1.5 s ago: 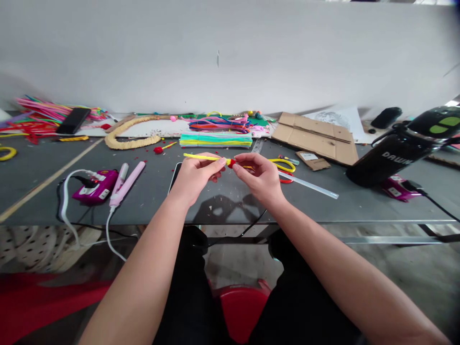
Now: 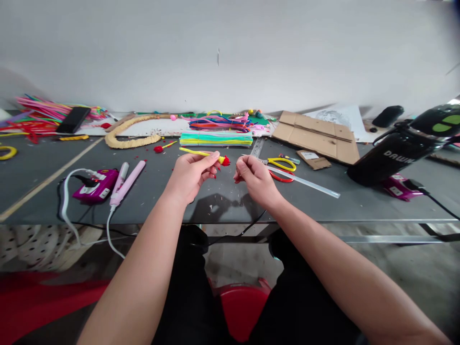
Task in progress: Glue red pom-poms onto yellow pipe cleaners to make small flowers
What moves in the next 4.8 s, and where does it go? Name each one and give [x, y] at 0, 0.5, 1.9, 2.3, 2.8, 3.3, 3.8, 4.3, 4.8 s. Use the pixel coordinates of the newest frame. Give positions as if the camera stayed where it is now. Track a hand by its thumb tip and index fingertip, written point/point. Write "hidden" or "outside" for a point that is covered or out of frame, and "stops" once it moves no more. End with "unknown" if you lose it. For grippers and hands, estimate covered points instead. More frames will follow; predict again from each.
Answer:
yellow pipe cleaner flower with red pom-pom: [217, 158] [190, 142] [222, 159] stops
left hand: [222, 154]/[220, 159] [192, 133]/[190, 143] [227, 155]/[225, 158] [228, 156]/[225, 158] [228, 157]/[224, 158] [227, 158]/[223, 158] [227, 160]/[224, 159] stops
right hand: [236, 159]/[238, 170] [223, 176]/[239, 190] [230, 166]/[230, 162] [231, 165]/[231, 161] [237, 158]/[230, 163] [234, 162]/[231, 162] [233, 164]/[233, 161] [235, 161]/[232, 160] [234, 162]/[233, 163]

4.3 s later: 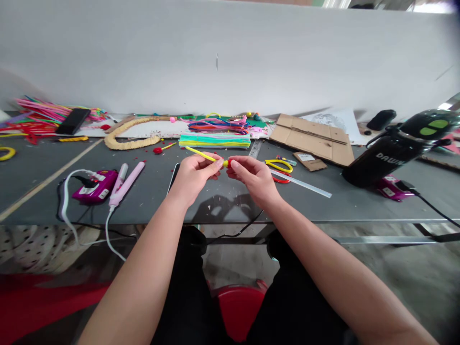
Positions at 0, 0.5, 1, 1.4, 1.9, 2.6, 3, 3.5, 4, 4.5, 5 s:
yellow pipe cleaner flower with red pom-pom: [220, 162] [221, 162] [220, 162] [221, 163] [221, 164] [233, 156] [227, 156] [222, 157] [221, 155] [212, 156] [207, 154]
left hand: [225, 162]/[223, 161] [227, 164]/[224, 162] [226, 163]/[223, 162] [223, 162]/[222, 162] [210, 156]/[208, 155] [225, 163]/[220, 163] [226, 168]/[226, 173] [223, 177]/[227, 179] [220, 169]/[222, 175] [217, 155]/[220, 157] [214, 152]/[214, 159]
right hand: [232, 163]/[229, 161] [231, 164]/[231, 165] [234, 161]/[231, 163] [232, 161]/[230, 163] [233, 161]/[231, 163] [226, 160]/[225, 163] [220, 160]/[222, 168] [218, 162]/[218, 166] [219, 156]/[218, 162] [210, 161]/[214, 169] [206, 168]/[204, 172]

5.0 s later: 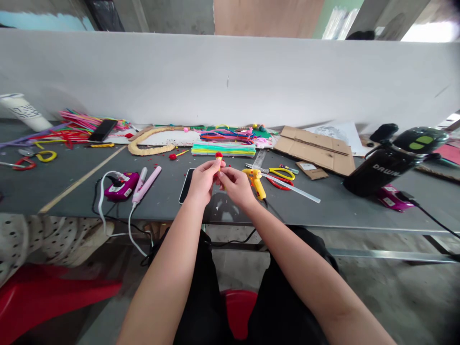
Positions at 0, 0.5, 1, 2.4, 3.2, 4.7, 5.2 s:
yellow pipe cleaner flower with red pom-pom: [218, 161] [217, 162] [219, 159] [214, 151] [218, 152] [228, 156] [231, 158]
left hand: [225, 159]/[224, 165] [223, 159]/[222, 164] [225, 157]/[223, 160] [218, 151]/[218, 154] [221, 154]/[220, 159] [229, 158]/[230, 163] [230, 160]/[233, 165]
right hand: [217, 173]/[215, 176] [214, 178]/[215, 186] [219, 173]/[219, 182] [214, 172]/[217, 171] [240, 201]/[247, 208] [246, 177]/[247, 184] [247, 180]/[248, 186]

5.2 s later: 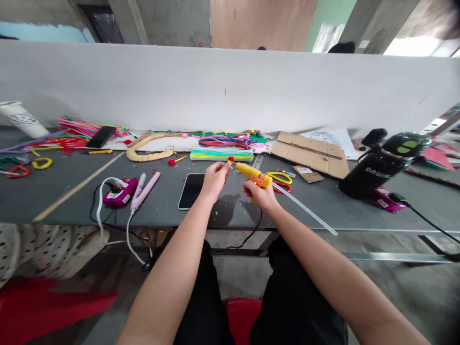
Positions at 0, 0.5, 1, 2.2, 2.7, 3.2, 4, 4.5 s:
yellow pipe cleaner flower with red pom-pom: [229, 163] [230, 163] [230, 163] [230, 164] [229, 163] [212, 156] [195, 154] [193, 157]
yellow hot glue gun: [255, 175] [255, 175] [255, 175] [255, 175] [255, 175] [251, 179] [249, 169] [252, 166]
left hand: [229, 166]/[231, 170] [233, 165]/[233, 168] [233, 165]/[233, 169] [231, 164]/[233, 169] [230, 163]/[232, 170] [215, 157]/[214, 162] [197, 156]/[198, 160] [195, 159]/[195, 164]
right hand: [246, 184]/[246, 191] [246, 184]/[248, 190] [246, 184]/[248, 190] [246, 184]/[249, 190] [246, 184]/[249, 190] [244, 183]/[244, 186] [246, 177]/[250, 177] [251, 175]/[255, 177]

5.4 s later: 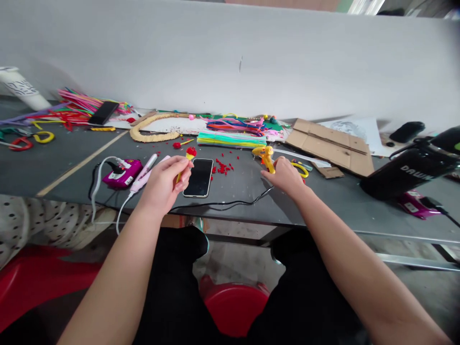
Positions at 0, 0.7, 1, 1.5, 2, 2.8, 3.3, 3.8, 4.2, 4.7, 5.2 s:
yellow pipe cleaner flower with red pom-pom: [188, 159] [213, 148] [216, 148] [237, 154] [239, 152] [239, 148] [231, 148] [218, 138] [206, 139] [208, 138] [212, 138]
scissors with red and yellow handles: [300, 171] [300, 171] [300, 171] [300, 171] [300, 171] [290, 169] [305, 155] [346, 116] [256, 178] [255, 170] [255, 169]
left hand: [191, 163]/[193, 168] [217, 151]/[217, 158] [222, 154]/[222, 159] [243, 158]/[238, 168] [245, 158]/[240, 168] [247, 151]/[243, 161] [240, 151]/[234, 162] [227, 137]/[225, 150] [216, 133]/[215, 149] [216, 134]/[215, 150] [222, 135]/[221, 152]
right hand: [264, 171]/[274, 165] [231, 169]/[233, 170] [237, 167]/[236, 169] [241, 167]/[246, 163] [246, 160]/[246, 165] [291, 179]/[293, 172] unknown

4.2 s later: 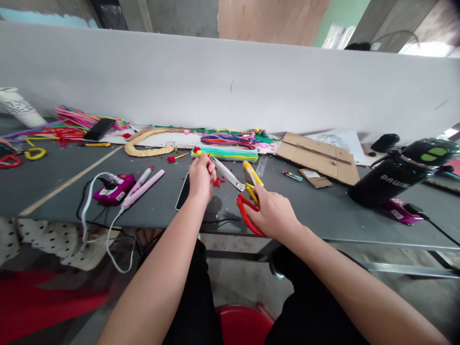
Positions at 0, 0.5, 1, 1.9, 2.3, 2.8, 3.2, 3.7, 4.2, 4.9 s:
yellow pipe cleaner flower with red pom-pom: [199, 154] [201, 153] [204, 154] [205, 153] [205, 153] [205, 154] [207, 155] [207, 155] [203, 155] [214, 156]
yellow hot glue gun: [251, 172] [251, 172] [251, 172] [251, 172] [251, 172] [251, 172] [251, 172] [241, 175] [258, 165] [259, 166]
scissors with red and yellow handles: [244, 193] [244, 185] [243, 184] [245, 183] [245, 184] [275, 172] [282, 179] [293, 182] stops
left hand: [209, 149]/[208, 164] [209, 150]/[208, 165] [214, 151]/[213, 166] [215, 153]/[213, 166] [215, 154]/[213, 166] [216, 155]/[214, 167] [217, 155]/[215, 166] [217, 157]/[215, 167] [213, 156]/[212, 167] [225, 158]/[220, 169]
right hand: [241, 202]/[253, 202] [242, 195]/[254, 195] [241, 194]/[253, 197] [243, 194]/[256, 199] [244, 194]/[258, 200] [269, 178]/[280, 186] [282, 178]/[287, 179] [241, 185]/[244, 183] [257, 173]/[258, 178] [256, 179]/[263, 179]

